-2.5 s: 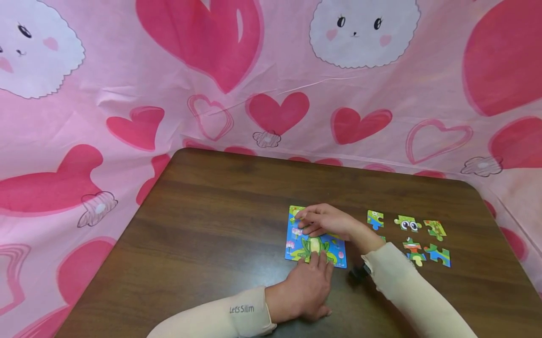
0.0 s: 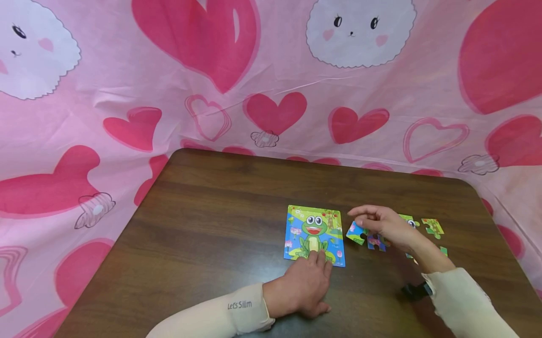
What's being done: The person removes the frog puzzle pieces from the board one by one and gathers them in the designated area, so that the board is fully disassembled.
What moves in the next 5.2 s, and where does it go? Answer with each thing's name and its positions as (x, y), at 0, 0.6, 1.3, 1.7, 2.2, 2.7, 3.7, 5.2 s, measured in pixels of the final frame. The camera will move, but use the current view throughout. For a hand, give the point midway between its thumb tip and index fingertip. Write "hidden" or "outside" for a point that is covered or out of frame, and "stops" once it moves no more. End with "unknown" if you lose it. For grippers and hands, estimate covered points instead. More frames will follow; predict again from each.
blue corner puzzle piece with pink lotus: (357, 233) (385, 253) (386, 275) stops
right hand: (354, 220) (381, 237) (379, 261) (377, 259) (382, 247) (365, 229) (317, 224) (302, 238)

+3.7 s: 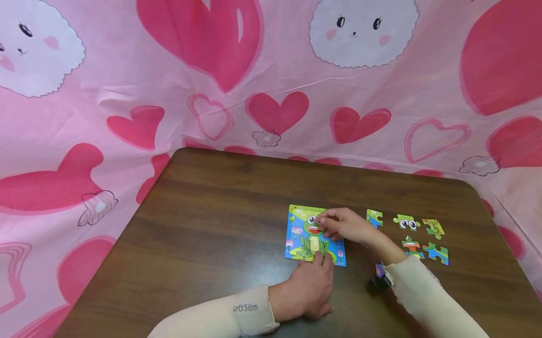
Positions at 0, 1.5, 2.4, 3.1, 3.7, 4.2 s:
green frog belly puzzle piece: (314, 250) (314, 250) (313, 247) (328, 241) (356, 239) (381, 243)
right hand: (318, 223) (303, 238) (305, 245) (318, 231) (346, 228) (375, 231)

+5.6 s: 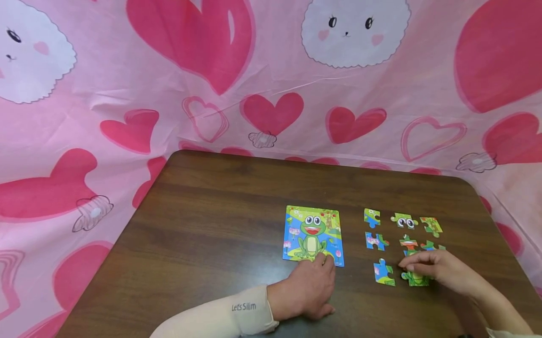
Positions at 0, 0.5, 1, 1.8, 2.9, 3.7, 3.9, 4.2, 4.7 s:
left hand: (334, 295) (334, 295) (334, 295) (334, 292) (312, 240) stops
right hand: (409, 269) (410, 269) (411, 263) (375, 231) (335, 231) (323, 233) stops

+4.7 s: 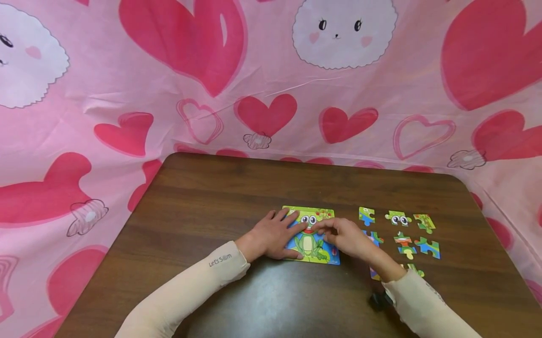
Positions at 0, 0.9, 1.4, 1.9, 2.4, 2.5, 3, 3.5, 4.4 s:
blue corner puzzle piece with lily pad edge: (331, 253) (325, 248) (339, 247) (365, 245) (404, 249) (410, 251) (441, 267) (443, 274) (439, 278)
right hand: (319, 235) (317, 238) (333, 230) (360, 228) (399, 232) (404, 233) (436, 248) (437, 255) (444, 245)

